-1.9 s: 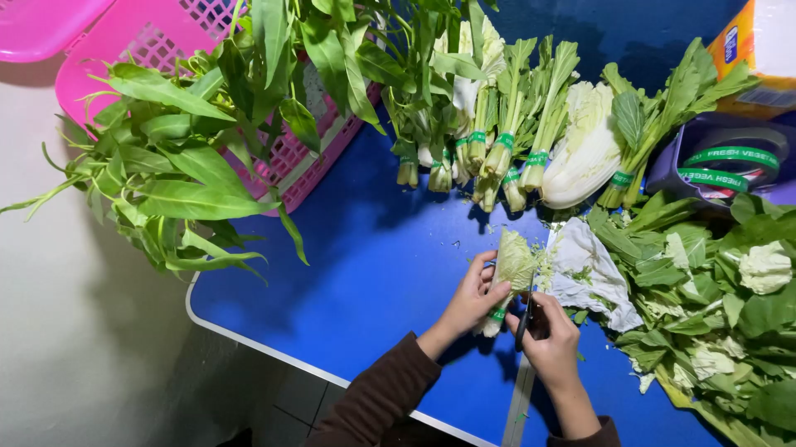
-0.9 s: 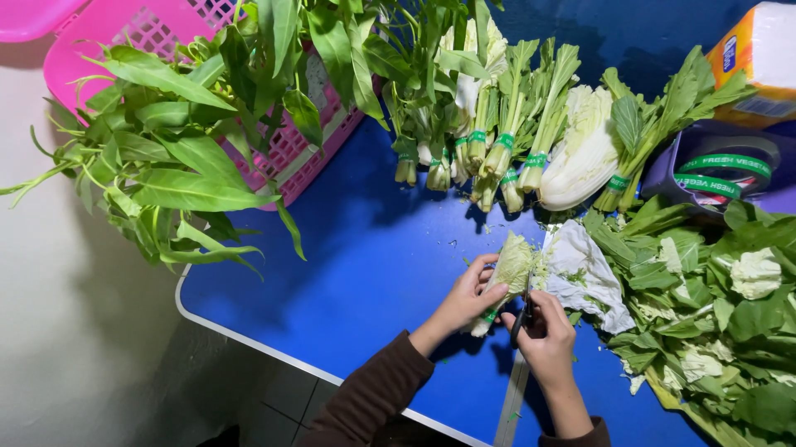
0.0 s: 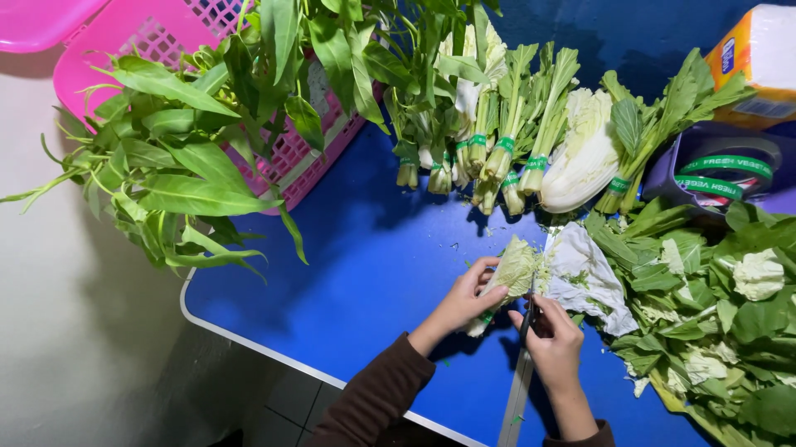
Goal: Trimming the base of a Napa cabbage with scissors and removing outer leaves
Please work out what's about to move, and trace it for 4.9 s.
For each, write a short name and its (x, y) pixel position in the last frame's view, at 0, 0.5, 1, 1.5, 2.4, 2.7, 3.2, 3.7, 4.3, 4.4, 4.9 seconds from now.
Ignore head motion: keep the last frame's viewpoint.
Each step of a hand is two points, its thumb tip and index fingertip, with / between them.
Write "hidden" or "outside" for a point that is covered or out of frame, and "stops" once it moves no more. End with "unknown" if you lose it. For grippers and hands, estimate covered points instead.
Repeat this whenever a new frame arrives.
small Napa cabbage with green tape: (506, 279) (507, 284) (507, 285) (503, 282) (489, 280) (491, 274) (495, 272) (504, 274) stops
black-handled scissors: (530, 310) (532, 311) (532, 314) (536, 317) (546, 308) (536, 311) (529, 310) stops
left hand: (507, 290)/(508, 266) (509, 294)/(510, 269) (511, 297)/(513, 272) (506, 291)/(505, 266) (474, 263)/(507, 270) (497, 285)/(501, 265) (502, 288)/(494, 241) (514, 300)/(501, 242) (510, 302)/(501, 241) (513, 302)/(502, 243) (509, 308)/(511, 250)
right hand: (513, 315)/(529, 298) (514, 314)/(534, 299) (512, 317)/(531, 301) (517, 316)/(526, 298) (524, 311)/(556, 288) (518, 317)/(544, 287) (514, 316)/(532, 293) stops

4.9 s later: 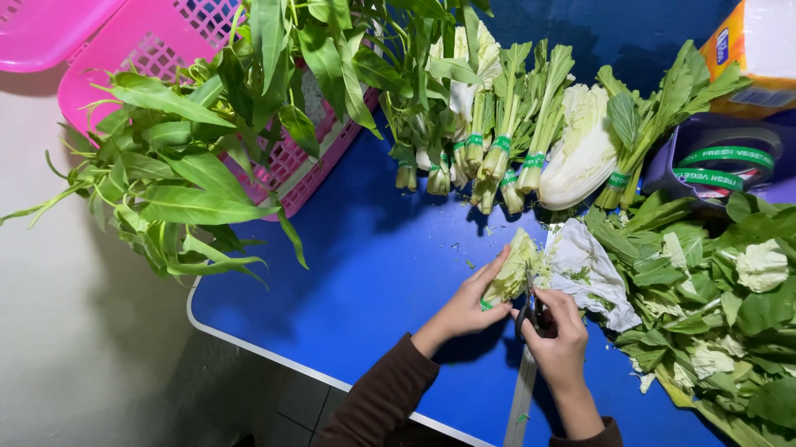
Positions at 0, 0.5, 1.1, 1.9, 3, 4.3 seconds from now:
black-handled scissors: (529, 307) (529, 308) (530, 309) (529, 306) (527, 305) (547, 299)
left hand: (509, 305)/(509, 247) (508, 303)/(509, 247) (504, 301)/(504, 245) (505, 303)/(509, 248) (508, 306)/(516, 255) (496, 313)/(516, 264)
right hand: (521, 313)/(534, 291) (518, 314)/(535, 290) (514, 318)/(533, 295) (514, 315)/(531, 294) (512, 309)/(529, 293) (538, 309)/(554, 277)

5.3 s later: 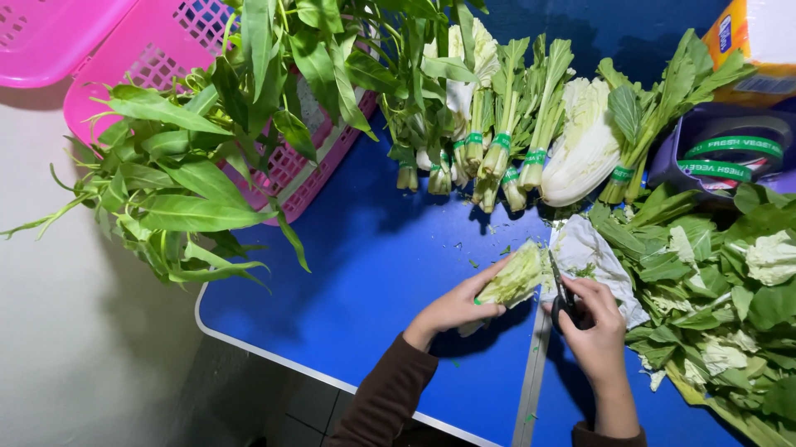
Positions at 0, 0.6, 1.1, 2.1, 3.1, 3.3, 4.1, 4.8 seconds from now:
small Napa cabbage with green tape: (507, 284) (510, 267) stops
black-handled scissors: (561, 296) (519, 305) (522, 305) (529, 304) (529, 306) (526, 304) (534, 301) (541, 301)
left hand: (503, 308)/(514, 255) (509, 297)/(504, 242) stops
right hand: (557, 306)/(563, 278) (505, 317)/(524, 299) (508, 315)/(525, 299) (516, 314)/(530, 293) (515, 313)/(532, 292) (513, 314)/(531, 292) (521, 314)/(537, 288) (527, 309)/(543, 285)

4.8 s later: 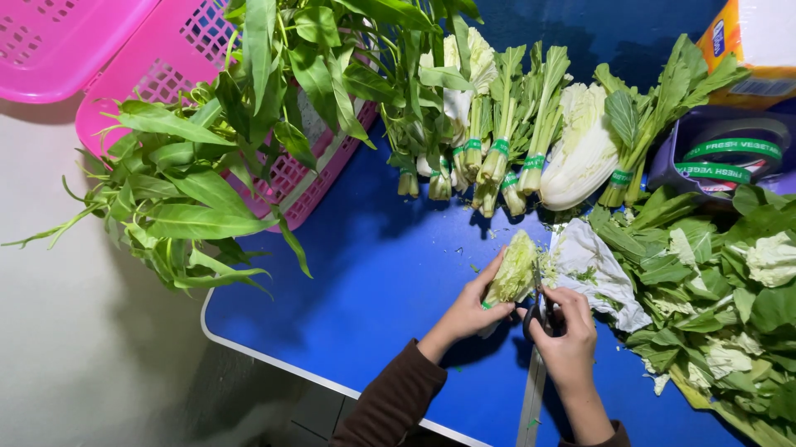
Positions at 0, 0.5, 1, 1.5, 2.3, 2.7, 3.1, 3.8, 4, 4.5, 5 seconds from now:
left hand: (514, 304)/(506, 249) (512, 307)/(508, 252) (503, 310)/(508, 255) (501, 311)/(508, 255) (502, 318)/(514, 266) (501, 317)/(514, 265) (503, 316)/(511, 264) (502, 312)/(506, 257) stops

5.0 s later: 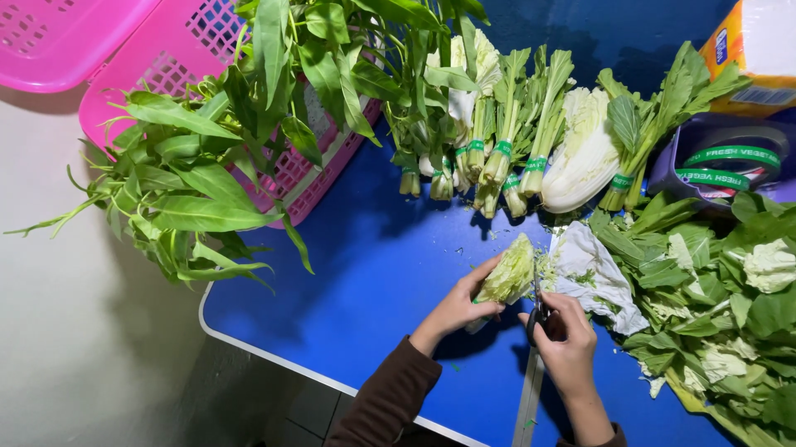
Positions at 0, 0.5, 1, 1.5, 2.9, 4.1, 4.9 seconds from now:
small Napa cabbage with green tape: (505, 278) (510, 271) (511, 271) (513, 273) (523, 277) (525, 282) (515, 280)
left hand: (502, 307)/(506, 256) (509, 303)/(510, 253) (510, 303)/(509, 255) (512, 306)/(511, 254) (518, 314)/(521, 268) (525, 320)/(525, 274) (514, 315)/(515, 263)
right hand: (525, 317)/(540, 295) (511, 323)/(528, 301) (518, 319)/(531, 297) (521, 318)/(541, 296) (521, 319)/(538, 296) (531, 316)/(549, 293) (543, 315)/(552, 289)

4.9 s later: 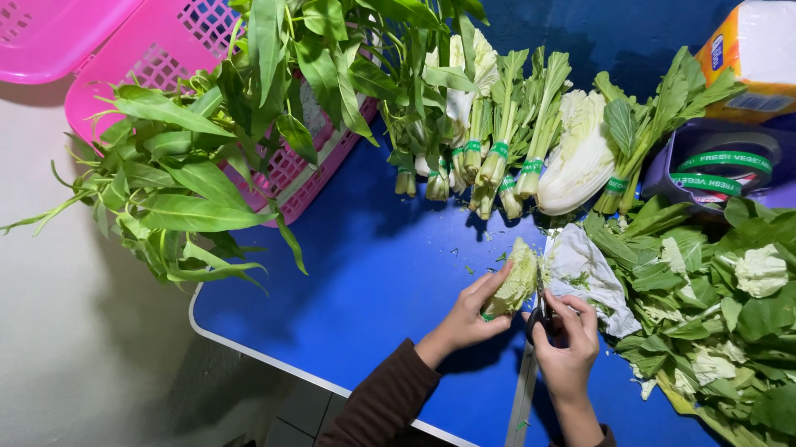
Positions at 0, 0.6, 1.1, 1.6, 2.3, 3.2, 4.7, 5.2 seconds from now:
black-handled scissors: (541, 309) (543, 307) (541, 308) (541, 308) (544, 308) (517, 316) (522, 314) (524, 319)
right hand: (539, 318)/(548, 292) (536, 314)/(552, 290) (533, 316)/(548, 291) (531, 316)/(549, 291) (532, 317)/(553, 290) (506, 327)/(523, 302) stops

